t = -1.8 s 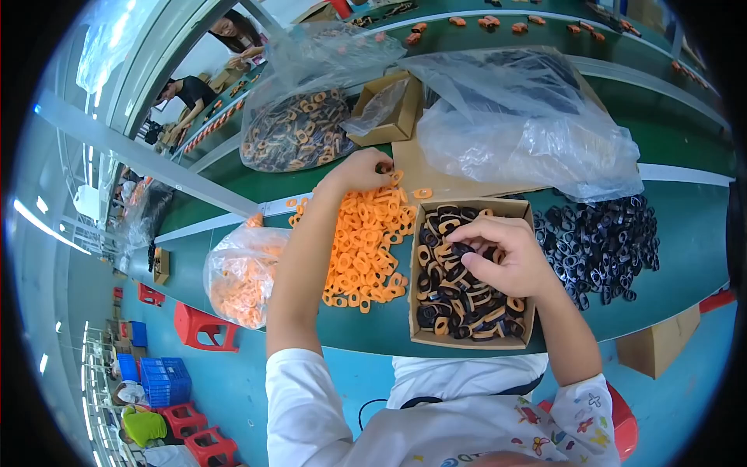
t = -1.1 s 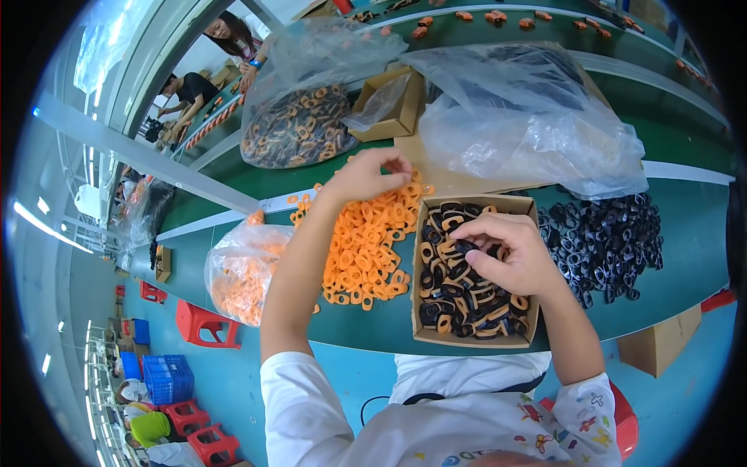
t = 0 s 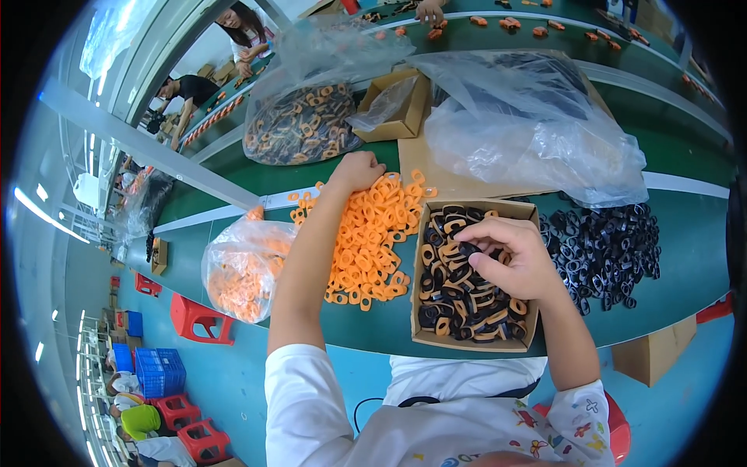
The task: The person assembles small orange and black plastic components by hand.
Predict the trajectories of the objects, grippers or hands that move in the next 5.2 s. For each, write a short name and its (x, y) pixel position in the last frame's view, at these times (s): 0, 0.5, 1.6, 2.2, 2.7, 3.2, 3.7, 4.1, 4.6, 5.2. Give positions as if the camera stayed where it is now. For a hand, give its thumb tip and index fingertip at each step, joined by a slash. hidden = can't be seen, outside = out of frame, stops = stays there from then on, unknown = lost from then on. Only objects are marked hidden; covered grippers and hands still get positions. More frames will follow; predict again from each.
left hand: (387, 166)/(372, 170) (403, 165)/(391, 172) (305, 182)/(295, 187) (337, 168)/(324, 178) (369, 185)/(353, 185) (386, 192)/(371, 195) (384, 158)/(378, 151) (404, 169)/(395, 167) (400, 179)/(393, 171) (393, 204)/(394, 202)

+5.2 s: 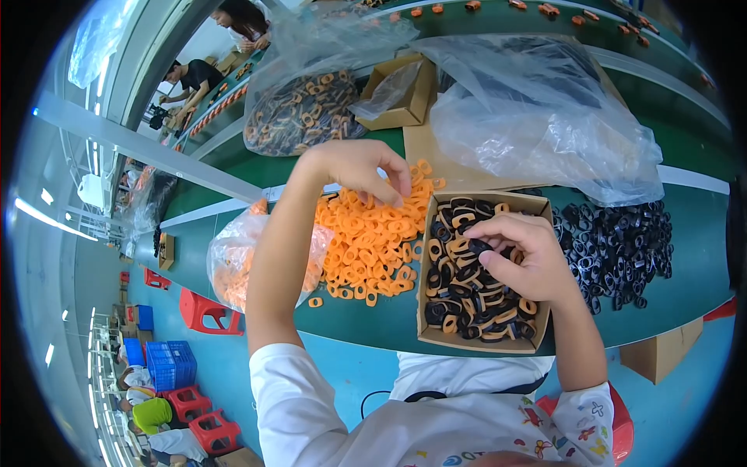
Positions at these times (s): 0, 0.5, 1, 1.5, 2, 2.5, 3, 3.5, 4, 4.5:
black plastic oval part: (477, 246) (477, 247) (477, 246) (480, 247) (497, 227) (509, 218) (511, 214) (504, 216) (495, 223) (496, 223)
orange plastic oval ring: (425, 168) (416, 172) (407, 176) (360, 177) (401, 146) (481, 208) (490, 206) (496, 215) (496, 219) (494, 230)
left hand: (396, 198)/(397, 195) (428, 172)/(417, 156) (407, 182)/(400, 172) (362, 173)/(349, 173) (399, 160)/(397, 145) (470, 208)/(479, 186) (483, 224)/(481, 188) (484, 233)/(491, 204) (480, 219)/(482, 200) (474, 210)/(485, 207)
right hand: (485, 258)/(473, 237) (485, 258)/(473, 235) (486, 258)/(472, 237) (489, 258)/(476, 236) (504, 238)/(494, 202) (524, 218)/(500, 195) (512, 229)/(509, 196) (504, 236)/(505, 199) (501, 240)/(510, 200) (503, 239)/(506, 212)

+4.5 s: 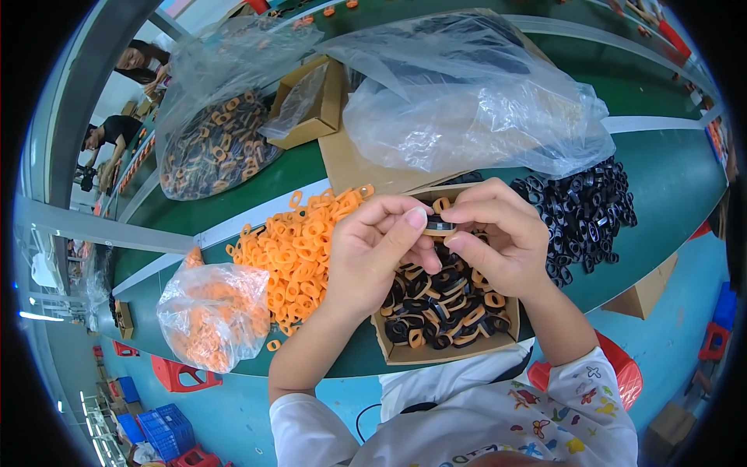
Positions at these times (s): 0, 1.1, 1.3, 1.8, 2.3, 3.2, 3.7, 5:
black plastic oval part: hidden hidden (522, 186) (467, 221) (439, 239) (453, 227) (449, 232) (440, 244)
orange plastic oval ring: hidden hidden hidden (363, 214) (416, 234) (431, 223) (435, 233) (440, 240)
left hand: (410, 216)/(423, 209) (335, 238)/(328, 220) (338, 243)/(332, 222) (362, 229)/(353, 212) (418, 249)/(422, 219) (419, 249)/(421, 227) (430, 253)/(429, 217) (432, 251)/(427, 219)
right hand: (451, 241)/(448, 212) (514, 204)/(509, 186) (511, 193)/(511, 173) (475, 242)/(467, 208) (448, 254)/(442, 221) (451, 243)/(454, 211) (450, 252)/(450, 214) (519, 184)/(523, 174)

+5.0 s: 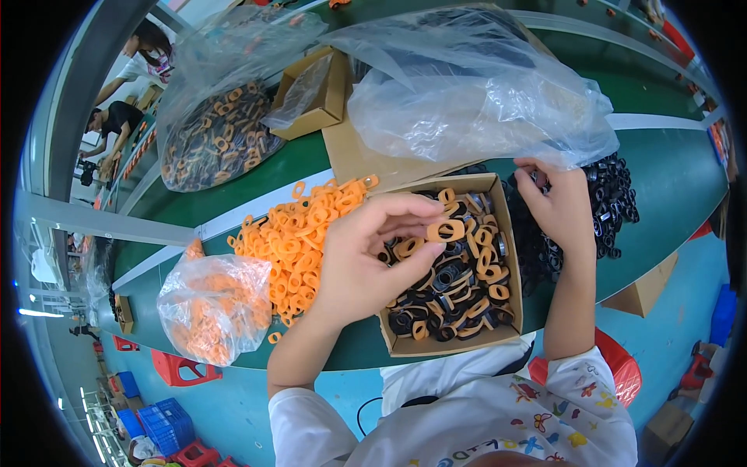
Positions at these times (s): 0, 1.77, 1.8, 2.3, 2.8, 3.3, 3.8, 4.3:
black plastic oval part: hidden (495, 179) (498, 178) (491, 177) (475, 189) (463, 202) (458, 211) (458, 227)
orange plastic oval ring: hidden hidden hidden (281, 159) (304, 139) (442, 204) (452, 217) (449, 211)
left hand: (436, 240)/(432, 208) (324, 168)/(325, 158) (315, 164)/(316, 155) (271, 166)/(265, 151) (298, 144)/(299, 141) (430, 213)/(437, 185) (440, 219)/(445, 196) (441, 222)/(444, 195)
right hand: (522, 176)/(526, 167) (506, 186)/(493, 161) (508, 185)/(495, 160) (503, 183)/(489, 161) (490, 201)/(473, 164) (477, 214)/(461, 180) (470, 230)/(458, 193) (471, 240)/(461, 204)

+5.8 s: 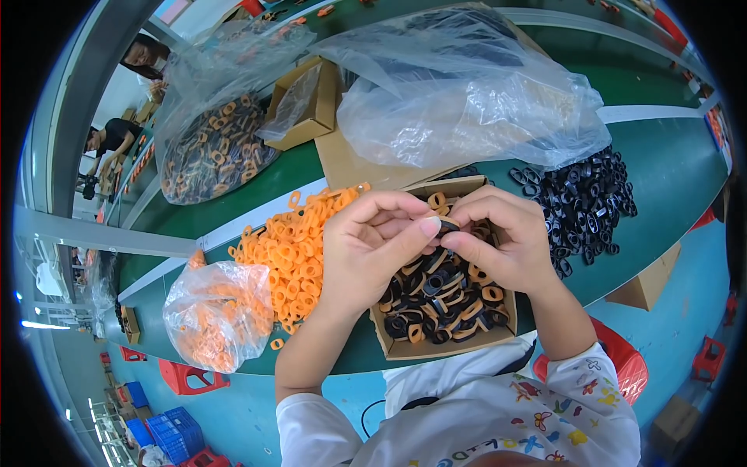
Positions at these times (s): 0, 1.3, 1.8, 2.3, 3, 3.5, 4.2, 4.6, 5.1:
black plastic oval part: hidden (513, 180) (510, 192) (459, 214) (447, 226) (442, 230) (447, 226) (430, 227) (433, 232)
orange plastic oval ring: hidden hidden (360, 186) (431, 215) (436, 229) (433, 229) (447, 220) (427, 236) (433, 228)
left hand: (426, 227)/(419, 208) (341, 207)/(332, 189) (355, 190)/(348, 181) (427, 234)/(420, 197) (421, 231)/(431, 205) (418, 229)/(431, 212) (431, 243)/(430, 216) (408, 224)/(411, 210) (426, 243)/(425, 207)
right hand: (453, 241)/(458, 224) (515, 186)/(513, 166) (519, 195)/(502, 169) (470, 229)/(457, 189) (458, 237)/(447, 215) (457, 240)/(445, 222) (459, 235)/(459, 221) (516, 185)/(515, 171) (519, 195)/(516, 176)

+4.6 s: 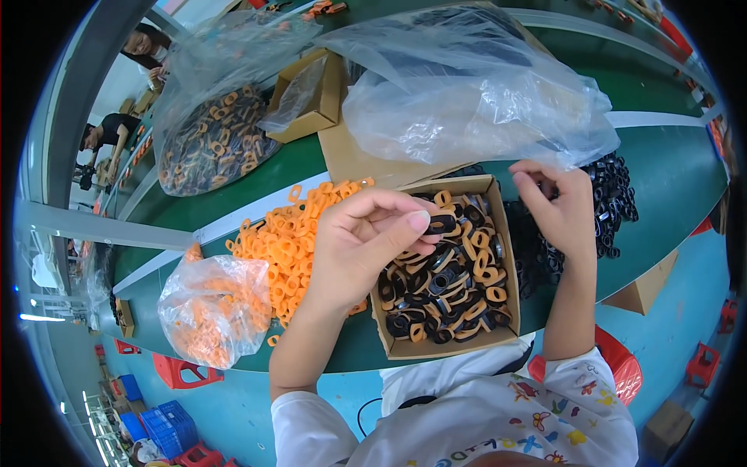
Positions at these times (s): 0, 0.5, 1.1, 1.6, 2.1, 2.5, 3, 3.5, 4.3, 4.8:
black plastic oval part: hidden hidden (527, 169) (490, 209) (467, 220) (456, 221) (458, 221) (452, 228) (448, 221) (451, 244)
orange plastic oval ring: hidden hidden hidden (369, 185) (436, 206) (443, 213) (446, 221) (446, 219) (446, 216) (451, 241)
left hand: (418, 220)/(420, 207) (434, 241)/(435, 203) (335, 191)/(328, 180) (356, 188)/(350, 181) (428, 226)/(426, 194) (438, 238)/(438, 209) (444, 244)/(444, 209) (440, 242)/(435, 213) (435, 234)/(428, 196) (380, 211)/(377, 177)
right hand: (524, 186)/(523, 171) (525, 195)/(523, 176) (525, 176)/(526, 159) (503, 210)/(485, 184) (472, 237)/(464, 193) (466, 240)/(458, 200) (466, 239)/(462, 197) (459, 243)/(457, 206) (523, 185)/(523, 175) (517, 208)/(512, 192)

